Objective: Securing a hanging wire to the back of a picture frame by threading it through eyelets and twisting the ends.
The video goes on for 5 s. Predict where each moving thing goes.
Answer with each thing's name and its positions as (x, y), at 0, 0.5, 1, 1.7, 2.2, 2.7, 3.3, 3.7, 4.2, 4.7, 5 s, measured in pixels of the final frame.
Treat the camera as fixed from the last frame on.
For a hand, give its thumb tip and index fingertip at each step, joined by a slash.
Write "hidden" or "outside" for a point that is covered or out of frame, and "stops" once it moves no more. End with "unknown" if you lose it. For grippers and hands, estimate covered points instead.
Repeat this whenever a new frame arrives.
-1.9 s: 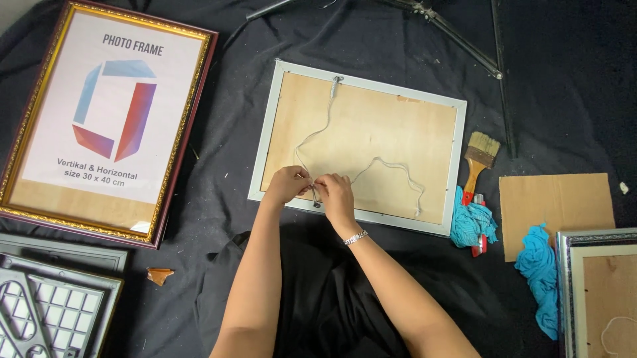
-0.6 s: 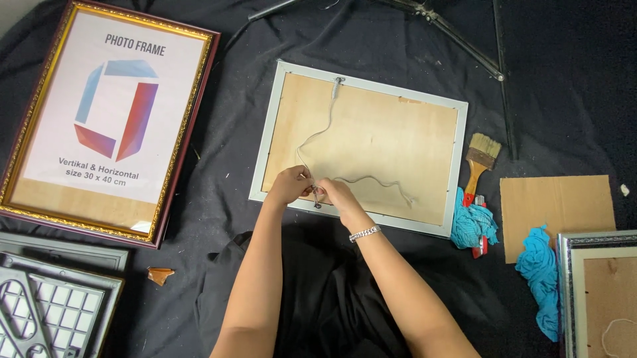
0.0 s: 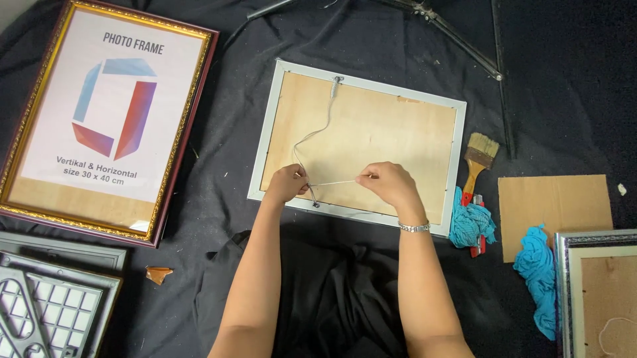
right hand: (356, 179)/(358, 180) (318, 186)/(314, 180) (316, 186)/(320, 186) (306, 197)/(314, 198) (314, 189)/(316, 192) (324, 177)/(325, 180) (338, 189)/(346, 188) (343, 162)/(341, 168) (369, 160)/(367, 155) (317, 188)/(318, 185) (311, 187)/(314, 186)

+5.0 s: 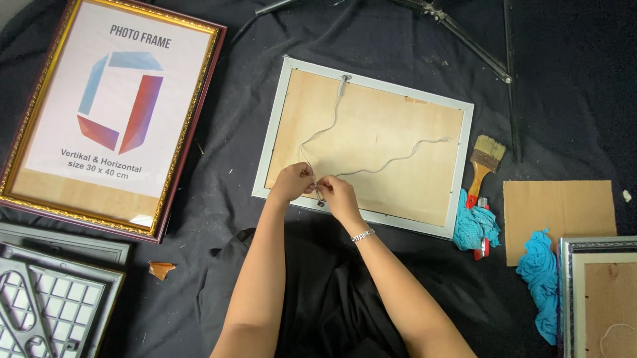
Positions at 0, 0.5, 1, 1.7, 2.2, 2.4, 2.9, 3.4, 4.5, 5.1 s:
right hand: (315, 186)/(319, 186) (307, 197)/(317, 196) (320, 188)/(320, 190) (318, 186)/(321, 191) (332, 195)/(341, 199) (362, 189)/(369, 194) (322, 189)/(316, 184) (322, 187)/(324, 185) (318, 195)/(324, 193) (318, 179)/(324, 193)

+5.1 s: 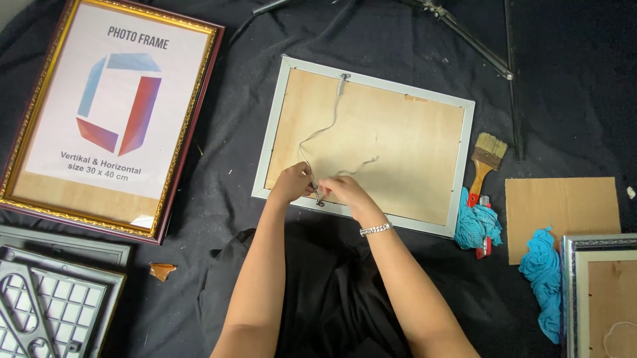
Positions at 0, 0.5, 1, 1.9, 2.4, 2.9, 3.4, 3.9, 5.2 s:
right hand: (317, 179)/(323, 193) (360, 180)/(360, 183) (320, 195)/(320, 190) (317, 186)/(315, 186) (314, 195)/(318, 194) (319, 197)/(320, 200) (323, 177)/(324, 189) (353, 182)/(355, 186) (318, 190)/(320, 189)

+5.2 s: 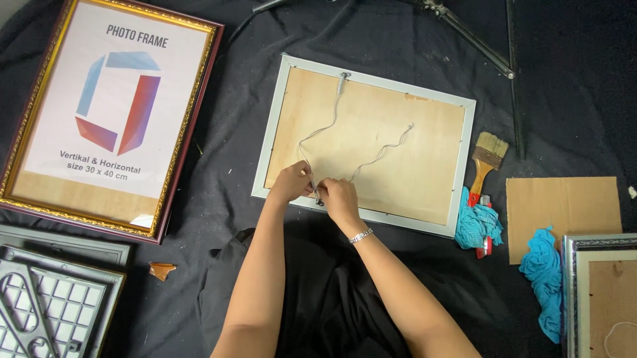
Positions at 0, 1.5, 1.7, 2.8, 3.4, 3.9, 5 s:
right hand: (319, 190)/(321, 189) (320, 193)/(325, 198) (313, 192)/(322, 197) (367, 172)/(368, 171) (316, 189)/(317, 187) (314, 186)/(316, 185) (323, 179)/(322, 178)

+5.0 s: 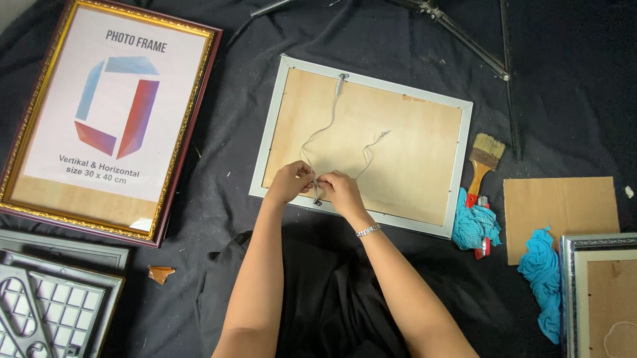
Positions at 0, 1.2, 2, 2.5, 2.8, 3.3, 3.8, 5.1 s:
right hand: (321, 182)/(319, 181) (310, 197)/(319, 197) (315, 177)/(321, 191) (342, 179)/(338, 176) (333, 179)/(330, 169) (315, 186)/(320, 186) (310, 186)/(310, 186) (317, 186)/(320, 193)

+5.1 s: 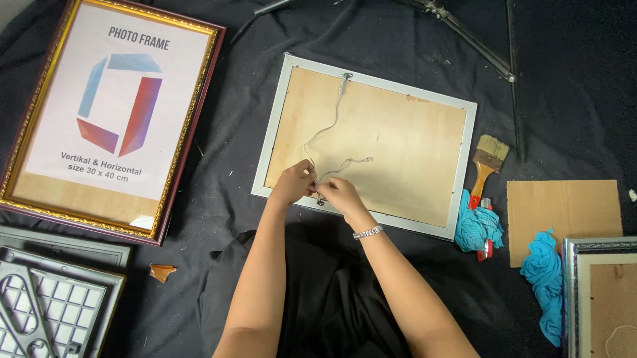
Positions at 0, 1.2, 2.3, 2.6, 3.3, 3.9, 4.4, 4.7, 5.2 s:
right hand: (319, 186)/(321, 193) (320, 191)/(321, 189) (310, 197)/(313, 196) (310, 193)/(318, 193) (314, 186)/(319, 195) (349, 188)/(352, 191) (318, 195)/(318, 189) (319, 190)/(321, 188) (317, 188)/(321, 189)

